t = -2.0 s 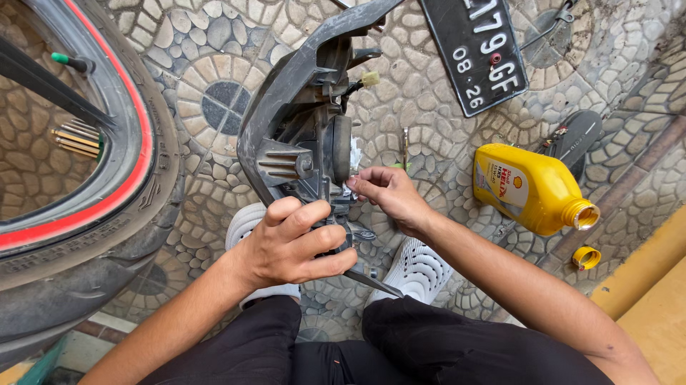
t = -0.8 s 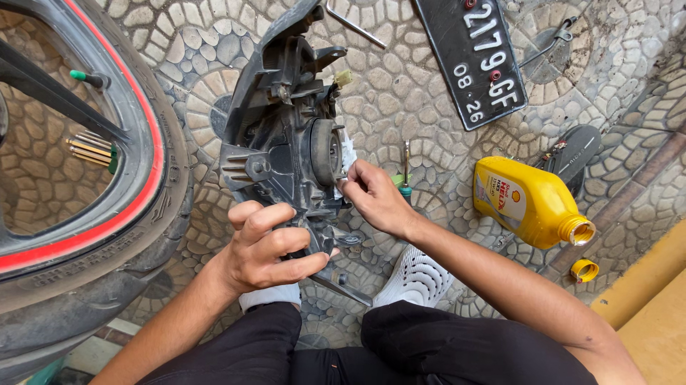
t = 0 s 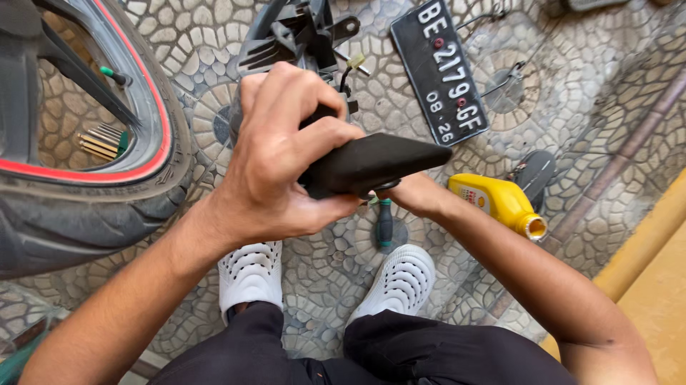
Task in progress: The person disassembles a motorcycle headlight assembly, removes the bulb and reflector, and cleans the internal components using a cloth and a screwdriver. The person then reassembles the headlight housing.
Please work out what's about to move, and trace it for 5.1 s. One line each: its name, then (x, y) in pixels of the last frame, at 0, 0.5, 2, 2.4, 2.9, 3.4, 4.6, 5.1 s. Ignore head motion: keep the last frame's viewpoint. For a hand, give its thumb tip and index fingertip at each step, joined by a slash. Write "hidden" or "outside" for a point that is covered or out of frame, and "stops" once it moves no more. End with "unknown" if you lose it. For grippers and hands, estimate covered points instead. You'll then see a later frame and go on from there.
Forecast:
black motorcycle headlight assembly: (305, 118) (392, 192) (302, 123) (299, 118) (300, 120) (330, 111) (321, 113) (320, 116)
green and black handled screwdriver: (384, 207) (384, 207) (383, 188) (393, 187) (423, 213) (392, 197) stops
left hand: (353, 193)/(356, 143) (421, 237)/(444, 138) (297, 194)/(258, 166) (286, 189)/(251, 162) (292, 179)/(257, 152) (329, 192)/(313, 141) (328, 195)/(316, 145) (327, 196)/(316, 148)
right hand: (364, 181)/(359, 178) (416, 179)/(403, 192) (372, 215)/(385, 211) (392, 199)/(404, 192) (431, 237)/(434, 223) (394, 200)/(393, 196) (384, 194)/(386, 181) (386, 199)/(387, 180)

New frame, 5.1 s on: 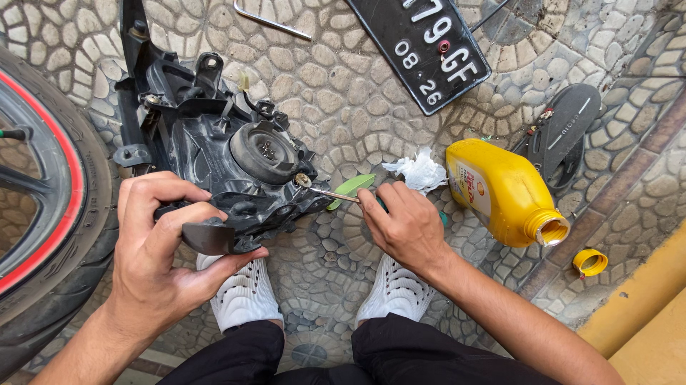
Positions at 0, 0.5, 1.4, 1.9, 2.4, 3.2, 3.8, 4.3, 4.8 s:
black motorcycle headlight assembly: (223, 158) (220, 160) (222, 157) (162, 149) (243, 118) (201, 81) (222, 86) (233, 86) (223, 73)
green and black handled screwdriver: (372, 202) (375, 201) (356, 226) (338, 197) (372, 148) (324, 185) (316, 181) (324, 166) (325, 178)
left hand: (261, 254)/(216, 212) (262, 256)/(218, 214) (272, 251)/(235, 179) (270, 239)/(249, 177) (305, 130)/(319, 39) (238, 91)/(270, 9) (261, 97)/(292, 3) (287, 97)/(313, 15) (265, 77)/outside
right hand: (365, 212)/(360, 191) (365, 213)/(368, 193) (366, 259)/(360, 214) (347, 226)/(336, 187) (360, 163)/(349, 134) (320, 212)/(323, 162) (313, 203)/(311, 161) (320, 187)/(328, 155) (323, 201)/(323, 154)

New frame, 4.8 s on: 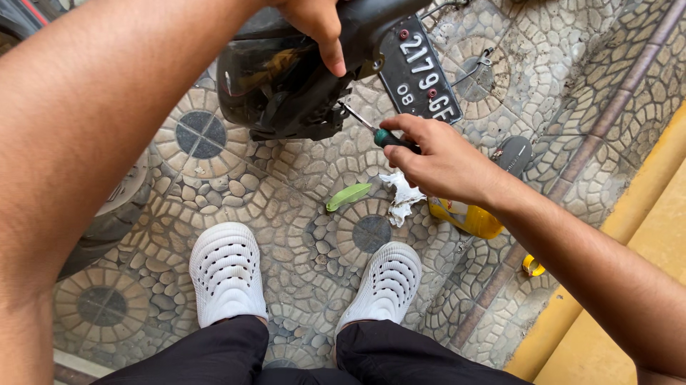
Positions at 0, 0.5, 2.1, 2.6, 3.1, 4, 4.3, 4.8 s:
black motorcycle headlight assembly: (295, 70) (296, 72) (302, 67) hidden hidden (317, 81) stops
green and black handled screwdriver: (384, 138) (381, 133) (387, 116) (384, 115) (369, 129) (384, 109) (380, 107) (383, 122)
left hand: (333, 75)/(322, 26) (334, 84)/(317, 51) (337, 72)/(319, 39) unknown
right hand: (387, 149)/(379, 126) (382, 144)/(375, 123) (390, 117)/(379, 111) (387, 114)/(378, 122) (374, 137)/(374, 122) (384, 103)/(374, 102) (384, 107)/(377, 105) (387, 129)/(378, 120)

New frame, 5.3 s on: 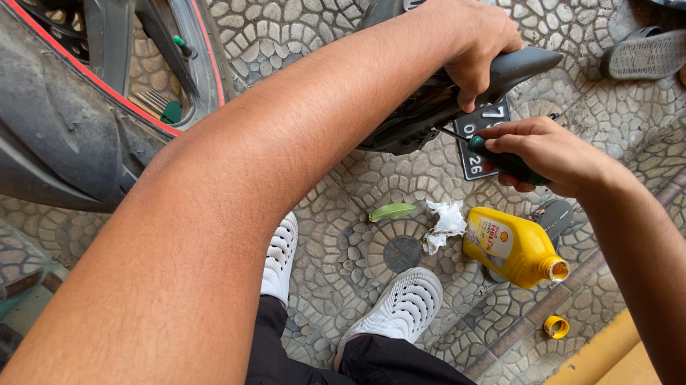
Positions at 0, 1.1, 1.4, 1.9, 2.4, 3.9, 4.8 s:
black motorcycle headlight assembly: (429, 102) (424, 103) (423, 103) (389, 91) (391, 93) (401, 112) (415, 117)
green and black handled screwdriver: (479, 144) (474, 154) (480, 148) (477, 157) (471, 153) (446, 176) (385, 217)
left hand: (460, 111)/(496, 63) (459, 114)/(494, 68) (458, 115)/(495, 71) (432, 105)/(437, 64) (435, 107)/(478, 48) (433, 125)/(473, 87) (436, 130)/(473, 96)
right hand: (492, 141)/(478, 137) (483, 154)/(469, 147) (492, 143)/(477, 142) (483, 158)/(464, 150) (475, 151)/(457, 148) (454, 175)/(451, 161) (422, 144)/(416, 142)

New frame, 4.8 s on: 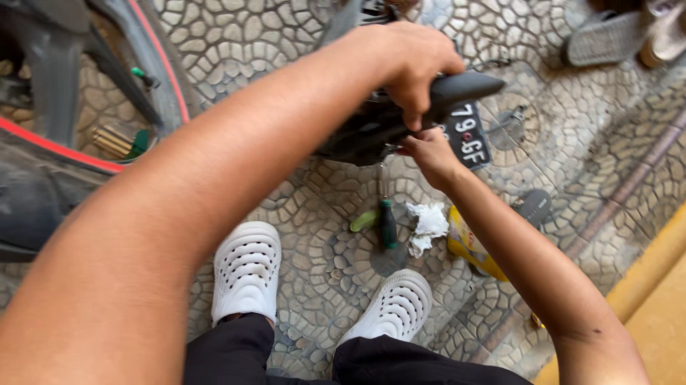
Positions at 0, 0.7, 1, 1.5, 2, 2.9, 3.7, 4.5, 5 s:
black motorcycle headlight assembly: (386, 112) (364, 56) (354, 54) (350, 62) (356, 64) (367, 67) (362, 66) (356, 65) (356, 67)
left hand: (408, 123)/(441, 87) (411, 123)/(447, 89) (412, 121)/(446, 91) (414, 124)/(448, 91) (427, 123)/(460, 91) (430, 123)/(463, 98) (420, 123)/(454, 101) (409, 128)/(441, 106) (404, 133)/(441, 103)
right hand: (400, 137)/(394, 135) (402, 113)/(387, 117) (405, 111)/(387, 112) (419, 121)/(397, 116) (414, 135)/(401, 132) (419, 136)/(406, 133) unknown

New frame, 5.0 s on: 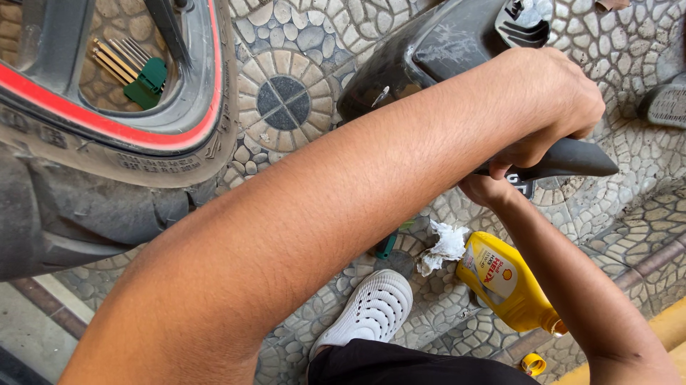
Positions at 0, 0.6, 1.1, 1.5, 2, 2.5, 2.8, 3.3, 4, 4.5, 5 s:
black motorcycle headlight assembly: (456, 70) (452, 73) (457, 74) (457, 72) (456, 99) (453, 129) (449, 132) (442, 132) (443, 85) (434, 69) (444, 74)
left hand: (487, 166)/(538, 144) (485, 172)/(536, 151) (482, 173)/(531, 153) (475, 174)/(525, 152) (468, 157)/(527, 135) (454, 162)/(521, 128) (455, 160)/(519, 125) (452, 164)/(515, 125) (459, 174)/(523, 137) (456, 172)/(512, 148) (501, 143)/(565, 71)
right hand: (455, 159)/(447, 152) (456, 151)/(441, 159) (451, 150)/(442, 164) (442, 144)/(438, 159) (444, 163)/(430, 173) (435, 160)/(421, 172) (433, 165)/(423, 178) (435, 149)/(432, 162) (439, 152)/(432, 156) (453, 177)/(431, 171) (457, 138)/(436, 143)

